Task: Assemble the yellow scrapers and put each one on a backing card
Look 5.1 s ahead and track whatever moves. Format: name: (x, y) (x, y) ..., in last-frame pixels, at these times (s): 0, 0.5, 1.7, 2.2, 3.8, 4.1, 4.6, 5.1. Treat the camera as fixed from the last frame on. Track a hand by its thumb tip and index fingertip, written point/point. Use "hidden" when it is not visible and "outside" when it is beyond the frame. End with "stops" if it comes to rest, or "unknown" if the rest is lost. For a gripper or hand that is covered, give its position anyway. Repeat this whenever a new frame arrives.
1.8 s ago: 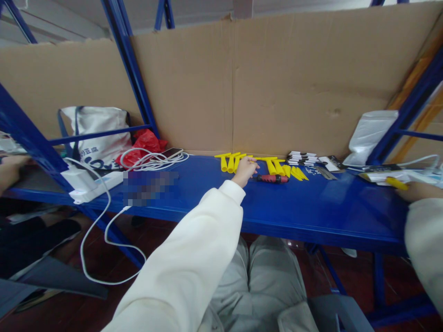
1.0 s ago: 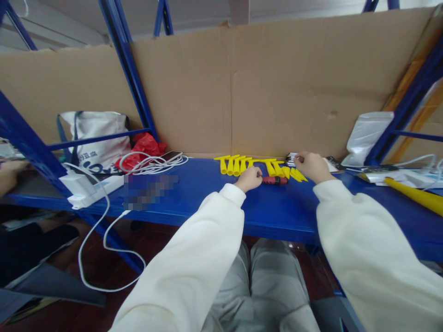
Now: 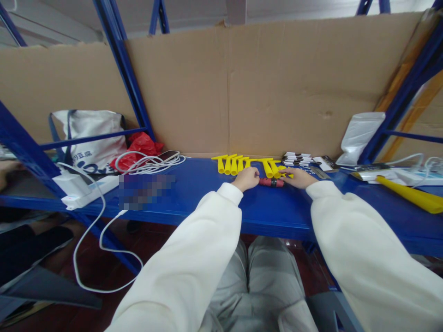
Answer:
yellow scraper handle: (267, 168) (266, 164) (266, 158) (281, 164) (256, 173) stops
metal scraper blade: hidden hidden hidden hidden hidden (321, 173) (320, 173) (316, 158)
left hand: (256, 177)/(260, 177) (275, 174)/(277, 172) (261, 157)/(266, 159) (271, 171)/(276, 160) (259, 176)/(257, 174) stops
right hand: (280, 177)/(275, 175) (283, 176)/(277, 174) (283, 174)/(279, 168) (292, 158)/(296, 147) (326, 174)/(329, 172) (318, 167)/(328, 173) (326, 173)/(332, 172) (321, 163)/(322, 161)

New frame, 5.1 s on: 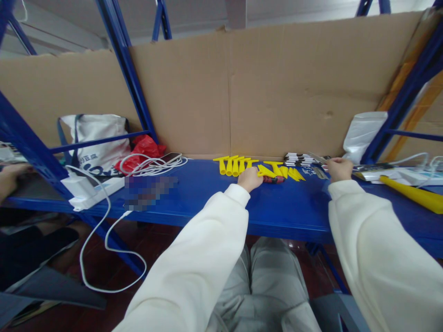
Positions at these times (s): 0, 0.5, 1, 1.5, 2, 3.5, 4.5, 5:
metal scraper blade: (318, 159) (273, 170) (273, 169) (278, 167) (280, 164) (279, 166) stops
left hand: (260, 177)/(258, 174) (261, 176)/(260, 174) (263, 172)/(262, 163) (267, 175)/(268, 171) (270, 175)/(270, 171) (267, 176)/(277, 169) (270, 176)/(279, 170) (270, 177)/(279, 168)
right hand: (323, 163)/(324, 161) (281, 173)/(287, 170) (278, 177)/(284, 173) (278, 173)/(286, 173) (278, 165)/(288, 169) (274, 172)/(284, 174) stops

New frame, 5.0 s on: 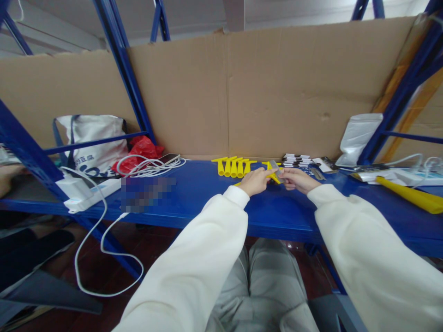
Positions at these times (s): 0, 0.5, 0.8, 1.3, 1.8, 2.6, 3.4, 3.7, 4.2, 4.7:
metal scraper blade: (276, 169) (277, 171) (286, 179) (289, 179) (279, 171) (273, 171) stops
yellow clamp plate: hidden hidden hidden hidden hidden (294, 175) (294, 175) (296, 175) (302, 160) (281, 163)
left hand: (268, 178)/(276, 169) (268, 178)/(276, 170) (274, 181)/(282, 175) (277, 182)/(285, 175) (271, 178)/(277, 169) (265, 177)/(269, 168) stops
right hand: (273, 176)/(283, 175) (274, 173)/(282, 174) (275, 168)/(282, 173) (277, 168)/(286, 174) (283, 166)/(289, 170) (295, 177)/(296, 177) unknown

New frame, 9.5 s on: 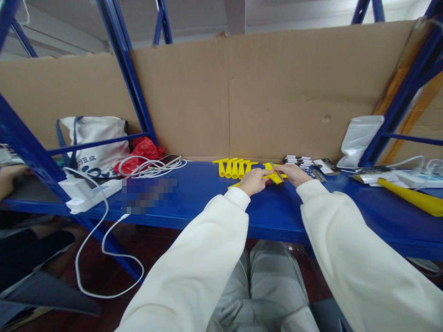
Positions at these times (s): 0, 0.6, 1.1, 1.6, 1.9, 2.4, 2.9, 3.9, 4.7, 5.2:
metal scraper blade: hidden hidden (278, 172) (278, 174) (279, 175) (280, 175) (281, 177) (286, 184) hidden hidden
yellow clamp plate: (275, 174) (275, 174) (274, 173) (275, 176) (276, 177) (276, 176) (278, 178) (281, 183) (278, 176) (276, 171)
left hand: (267, 179)/(273, 173) (267, 178)/(272, 173) (267, 178)/(272, 172) (268, 182)/(273, 174) (269, 182)/(274, 175) (269, 182)/(275, 175) (271, 183)/(277, 177) (273, 183)/(280, 181) (270, 180)/(272, 168) (266, 176)/(270, 163)
right hand: (271, 168)/(273, 170) (270, 168)/(273, 168) (273, 166)/(274, 167) (315, 176)/(311, 174) (313, 181)/(307, 178) (309, 178)/(306, 178) (300, 176)/(302, 178) (277, 170)/(278, 170) (270, 172)/(276, 176) (289, 163)/(288, 165)

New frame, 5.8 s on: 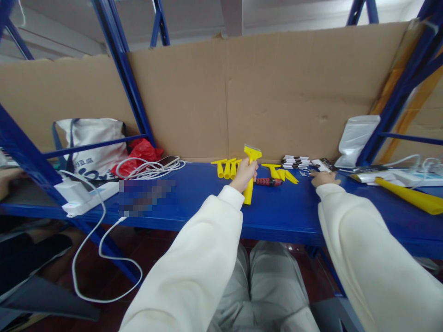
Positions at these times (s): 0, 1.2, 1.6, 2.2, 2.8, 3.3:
yellow scraper handle: (250, 175) (255, 188) stops
metal scraper blade: (253, 148) (260, 163) (264, 162) (266, 162) (259, 160) (257, 160)
yellow clamp plate: (253, 153) (260, 167) (263, 166) (265, 166) (259, 165) (257, 164)
left hand: (256, 164)/(256, 163) (263, 177)/(263, 174) (267, 176)/(268, 173) (270, 175)/(270, 173) (264, 171)/(263, 170) (262, 171)/(259, 169)

